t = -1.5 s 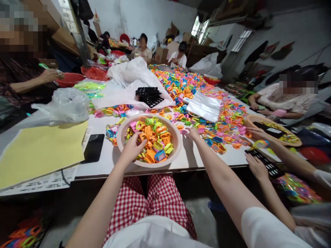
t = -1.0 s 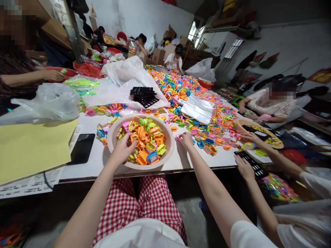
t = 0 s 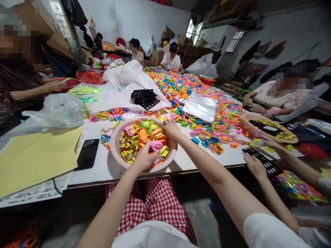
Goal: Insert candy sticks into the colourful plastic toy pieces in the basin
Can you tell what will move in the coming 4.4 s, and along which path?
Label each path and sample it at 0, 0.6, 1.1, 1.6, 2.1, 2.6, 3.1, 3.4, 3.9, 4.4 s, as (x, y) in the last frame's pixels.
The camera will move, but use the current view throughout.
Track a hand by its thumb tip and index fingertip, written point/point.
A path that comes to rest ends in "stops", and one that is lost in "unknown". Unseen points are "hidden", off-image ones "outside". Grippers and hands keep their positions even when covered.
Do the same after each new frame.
pink plastic toy watch: (156, 145) (155, 149) (156, 149) (163, 155) (162, 157) (163, 157) (166, 162) (158, 153) (154, 157) (152, 157)
orange plastic toy watch: hidden hidden hidden (157, 168) (157, 172) (155, 170) (153, 169) (152, 168) (146, 169) (146, 171)
left hand: (159, 150)/(158, 146) (158, 152)/(156, 149) (157, 153)/(156, 146) (164, 157)/(161, 153) (165, 162)/(163, 155) (165, 162)/(163, 154) (166, 164)/(164, 155) (159, 157)/(158, 151) (158, 154)/(156, 155) (156, 157)/(155, 156)
right hand: (164, 130)/(163, 131) (169, 138)/(167, 139) (170, 143)/(167, 146) (170, 142)/(171, 148) (171, 136)/(171, 149) (174, 137)/(171, 150) (176, 136)/(171, 149) (168, 140)/(166, 146) (162, 145)/(160, 149) (159, 146)/(161, 150)

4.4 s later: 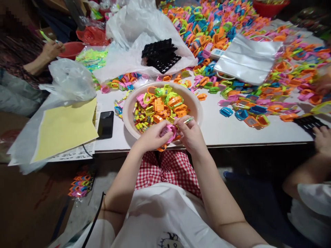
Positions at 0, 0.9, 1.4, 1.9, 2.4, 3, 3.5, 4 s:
left hand: (173, 132)/(171, 131) (172, 132)/(171, 134) (176, 139)/(175, 125) (174, 139)/(171, 112) (174, 137)/(169, 111) (114, 95)/(114, 100) (96, 88)/(106, 89) (144, 107)/(138, 101)
right hand: (178, 121)/(179, 124) (172, 122)/(179, 125) (178, 117)/(180, 126) (176, 119)/(175, 126) (178, 115)/(174, 126) (174, 123)/(177, 127) (146, 133)/(144, 131) unknown

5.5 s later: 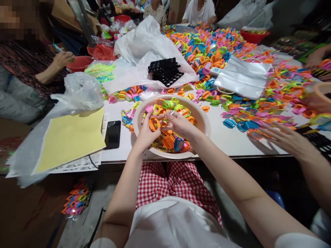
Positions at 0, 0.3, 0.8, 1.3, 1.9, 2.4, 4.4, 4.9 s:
left hand: (160, 128)/(154, 110) (162, 133)/(155, 108) (161, 127)/(149, 107) (159, 127)/(162, 113) (158, 129)/(158, 123) (159, 128)/(159, 125) (121, 106)/(124, 111) (125, 107)/(132, 113)
right hand: (166, 113)/(165, 118) (164, 114)/(166, 117) (166, 114)/(166, 116) (164, 115)/(167, 119) (163, 113)/(169, 119) (164, 110)/(171, 119) (157, 149)/(156, 149) (159, 150)/(157, 150)

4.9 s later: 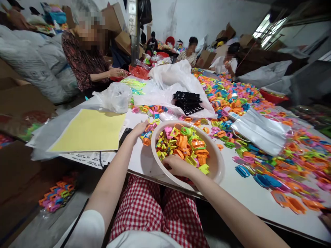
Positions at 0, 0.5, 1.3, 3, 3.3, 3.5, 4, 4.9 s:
black smartphone: (125, 137) (125, 137) (121, 139) (126, 145) (127, 145) stops
left hand: (148, 120)/(150, 126) (134, 138)/(136, 136) (127, 127)/(132, 122) (132, 128)/(132, 127) unknown
right hand: (166, 171)/(164, 170) (166, 166)/(162, 165) (168, 165)/(164, 164) stops

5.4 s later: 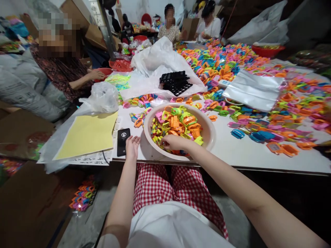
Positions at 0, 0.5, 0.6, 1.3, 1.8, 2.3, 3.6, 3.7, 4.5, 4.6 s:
yellow-green plastic toy watch: hidden hidden hidden (165, 133) (172, 134) (173, 138) stops
yellow candy stick: hidden hidden hidden hidden (185, 136) (190, 131) (188, 132) (188, 133) (183, 135) (183, 135)
left hand: (135, 138)/(132, 136) (151, 119)/(154, 117) (166, 118)/(167, 117) (164, 126)/(164, 129) (178, 136)/(175, 132) (177, 138)/(175, 135) (178, 140)/(178, 139) stops
right hand: (166, 147)/(161, 146) (162, 139)/(163, 138) (165, 135)/(165, 135) (180, 120)/(178, 120) (189, 126)/(187, 130) (182, 128)/(186, 131) (180, 129)/(185, 134) (180, 129)/(185, 133) (180, 136)/(183, 133) (180, 136)/(183, 133)

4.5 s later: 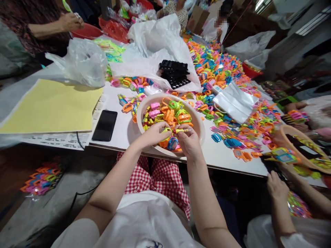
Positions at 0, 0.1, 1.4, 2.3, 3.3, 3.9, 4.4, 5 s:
yellow-green plastic toy watch: (166, 132) (166, 133) (163, 129) (138, 127) hidden hidden hidden hidden
yellow candy stick: (179, 131) (179, 131) (172, 126) hidden hidden hidden hidden hidden
left hand: (172, 132)/(171, 131) (172, 133)/(171, 132) (167, 130)/(163, 127) (135, 117)/(137, 111) (160, 114)/(159, 115) (164, 119)/(161, 118) stops
right hand: (178, 132)/(180, 129) (177, 132)/(179, 130) (172, 133)/(174, 125) (175, 127)/(169, 128) (161, 112)/(159, 112) (170, 108)/(171, 113) (169, 107)/(175, 115) (167, 107)/(170, 115)

